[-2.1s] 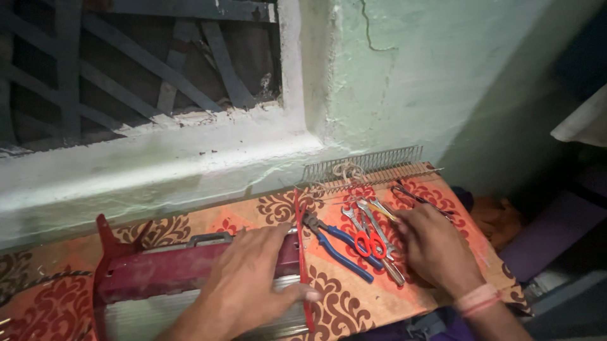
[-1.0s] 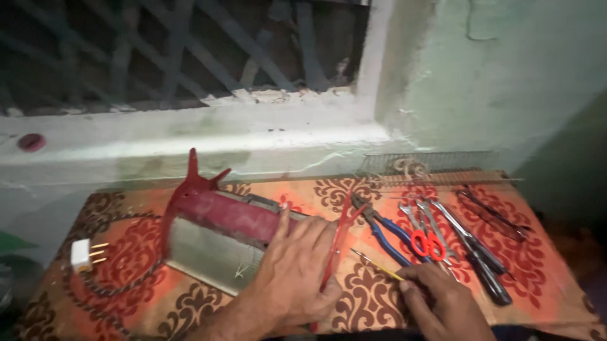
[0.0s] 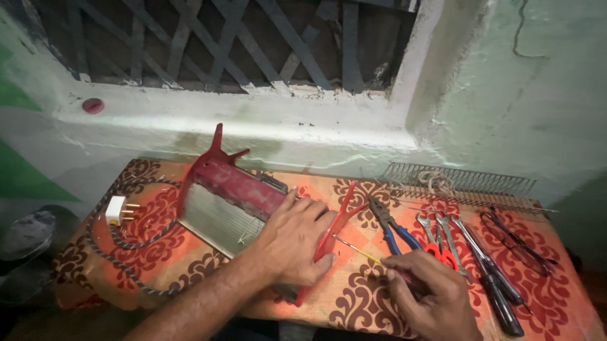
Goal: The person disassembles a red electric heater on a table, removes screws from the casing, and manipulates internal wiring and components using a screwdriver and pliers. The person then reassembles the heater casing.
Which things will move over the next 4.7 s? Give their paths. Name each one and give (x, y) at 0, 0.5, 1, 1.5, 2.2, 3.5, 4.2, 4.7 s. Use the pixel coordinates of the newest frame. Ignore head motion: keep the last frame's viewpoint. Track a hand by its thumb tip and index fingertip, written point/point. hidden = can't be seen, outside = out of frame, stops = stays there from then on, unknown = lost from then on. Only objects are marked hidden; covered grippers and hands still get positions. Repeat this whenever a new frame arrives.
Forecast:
screwdriver with yellow shaft and red handle: (382, 263) (381, 262) (378, 260) (379, 261) (379, 258) (374, 255) stops
left hand: (329, 261)/(331, 214) (329, 255)/(333, 215) (326, 255)/(331, 220) (328, 255)/(331, 219) (332, 240)/(322, 233) (318, 237)/(329, 215) (308, 250)/(325, 208) (307, 247)/(323, 214)
right hand: (393, 274)/(390, 261) (392, 277)/(389, 264) (397, 287)/(386, 264) (398, 280)/(386, 259) (401, 294)/(380, 255) (394, 287)/(377, 255) (397, 291)/(379, 253) (403, 296)/(381, 260)

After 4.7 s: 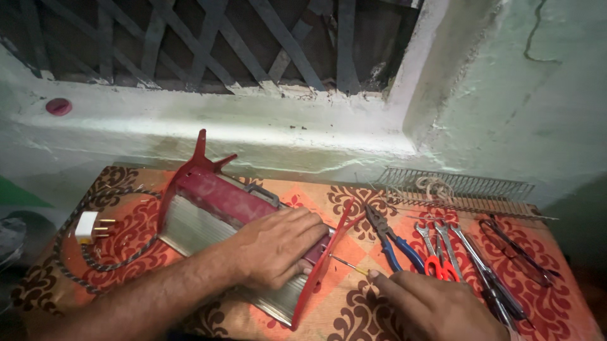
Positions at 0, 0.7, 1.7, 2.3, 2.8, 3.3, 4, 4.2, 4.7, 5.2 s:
red electric heater: (246, 239) (247, 240) (248, 238) (250, 239) (245, 241) (246, 242) (241, 242) (240, 244) (249, 238) (261, 235)
screwdriver with yellow shaft and red handle: (373, 276) (376, 275) (383, 278) (388, 278) (383, 282) (381, 278) (383, 280) (388, 291) (410, 270) (381, 279)
left hand: (303, 266)/(321, 229) (303, 268)/(321, 232) (308, 270)/(326, 229) (307, 270)/(327, 235) (309, 268)/(327, 229) (311, 271)/(327, 233) (313, 272)/(331, 230) (310, 273)/(327, 234) (204, 190)/(187, 153) (195, 193)/(195, 181)
right hand: (406, 316)/(382, 276) (413, 317)/(386, 276) (401, 292)/(389, 273) (399, 288)/(389, 279) (404, 284)/(386, 270) (410, 307)/(389, 276) (394, 294)/(382, 285) (394, 281)/(379, 287) (393, 276)/(390, 270) (352, 284)/(365, 264)

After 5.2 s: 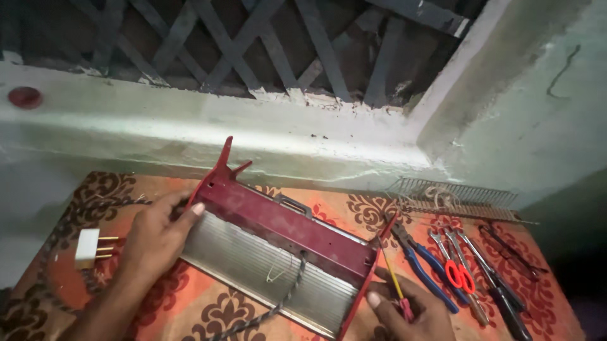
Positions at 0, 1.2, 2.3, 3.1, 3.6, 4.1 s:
red electric heater: (277, 252) (288, 264) (283, 270) (298, 261) (294, 258) (279, 250)
screwdriver with yellow shaft and red handle: (398, 289) (390, 299) (401, 279) (399, 231) (392, 226) (390, 233)
left hand: (201, 209)/(195, 194) (214, 213)/(207, 190) (179, 250)/(185, 227) (187, 265)/(190, 242) (181, 271)/(186, 249) (159, 231)/(176, 218)
right hand: (372, 296)/(378, 274) (346, 299)/(365, 263) (368, 291)/(380, 259) (379, 247)/(382, 221) (372, 239)/(374, 214) (367, 247)/(366, 224)

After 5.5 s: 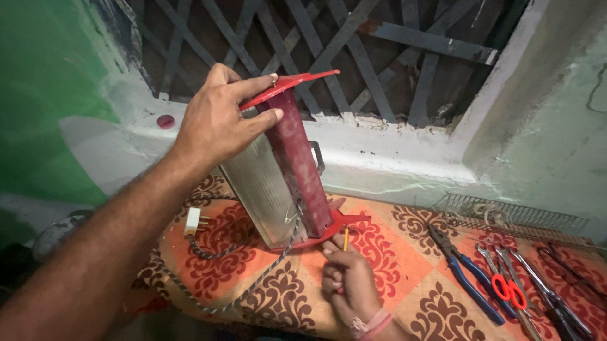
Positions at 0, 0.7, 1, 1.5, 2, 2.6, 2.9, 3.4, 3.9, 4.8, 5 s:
red electric heater: (279, 169) (293, 171) (296, 183) (298, 187) (298, 186) (291, 183) (286, 184) (282, 176) (276, 184) (284, 185) (282, 185)
screwdriver with yellow shaft and red handle: (345, 250) (399, 227) (409, 181) (394, 125) (387, 115) (394, 118) (379, 111) (376, 94) (386, 83) (375, 54) (368, 47)
left hand: (277, 119)/(270, 77) (305, 148)/(314, 104) (313, 161)/(323, 115) (316, 167)/(320, 123) (315, 167)/(282, 140) (311, 168)/(279, 146) (307, 165)/(274, 137) (304, 155)/(290, 119) (295, 148)/(288, 103) (306, 153)/(303, 106) (305, 156)/(304, 109)
right hand: (330, 255)/(329, 235) (403, 241)/(383, 224) (415, 197)/(396, 175) (383, 136)/(388, 122) (373, 135)/(378, 122) (382, 142)/(387, 132) (406, 116)/(389, 113) (395, 97)/(387, 84) (404, 71)/(417, 33) (384, 35)/outside (377, 27)/outside

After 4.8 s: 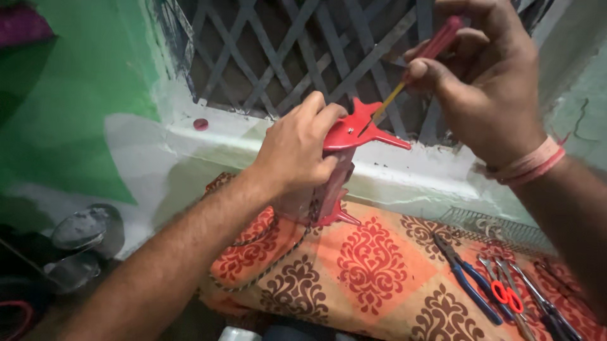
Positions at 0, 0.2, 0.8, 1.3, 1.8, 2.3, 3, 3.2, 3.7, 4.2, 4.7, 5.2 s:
screwdriver with yellow shaft and red handle: (408, 78) (403, 72) (393, 73) (387, 73) (376, 71) (372, 68) (376, 69) (377, 72) (378, 75) (403, 84) (366, 83) (383, 82)
left hand: (337, 154)/(340, 115) (338, 155)/(341, 117) (337, 158)/(343, 130) (336, 156)/(341, 129) (336, 158)/(340, 131) (334, 159)/(341, 131) (341, 161)/(346, 133) (344, 165)/(347, 137) (342, 163)/(346, 136) (337, 164)/(347, 132) (334, 160)/(344, 126) (332, 159)/(342, 125)
right hand: (416, 65)/(441, 12) (411, 59)/(436, 8) (398, 58)/(414, 11) (386, 60)/(405, 9) (380, 51)/(390, 2) (372, 41)/outside (370, 45)/(385, 3) (373, 48)/(391, 6) (381, 49)/(399, 45) (417, 65)/(435, 49) (367, 67)/(388, 38) (385, 62)/(409, 21)

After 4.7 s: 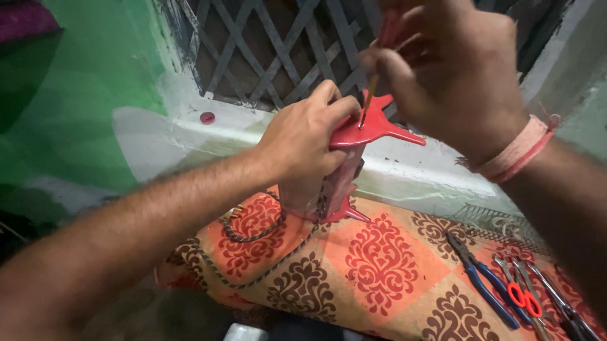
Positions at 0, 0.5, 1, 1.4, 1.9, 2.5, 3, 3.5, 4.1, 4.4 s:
screwdriver with yellow shaft and red handle: (377, 68) (396, 67) (397, 55) (385, 58) (389, 51) (390, 53) (399, 56) (393, 59) (395, 64) (396, 65)
right hand: (378, 51)/(402, 17) (397, 45)/outside (389, 41)/outside (380, 44)/outside (386, 35)/outside (391, 38)/(395, 9) (403, 51)/(407, 32) (403, 51)/(402, 31) (404, 61)/(405, 50) (406, 72)/(406, 58)

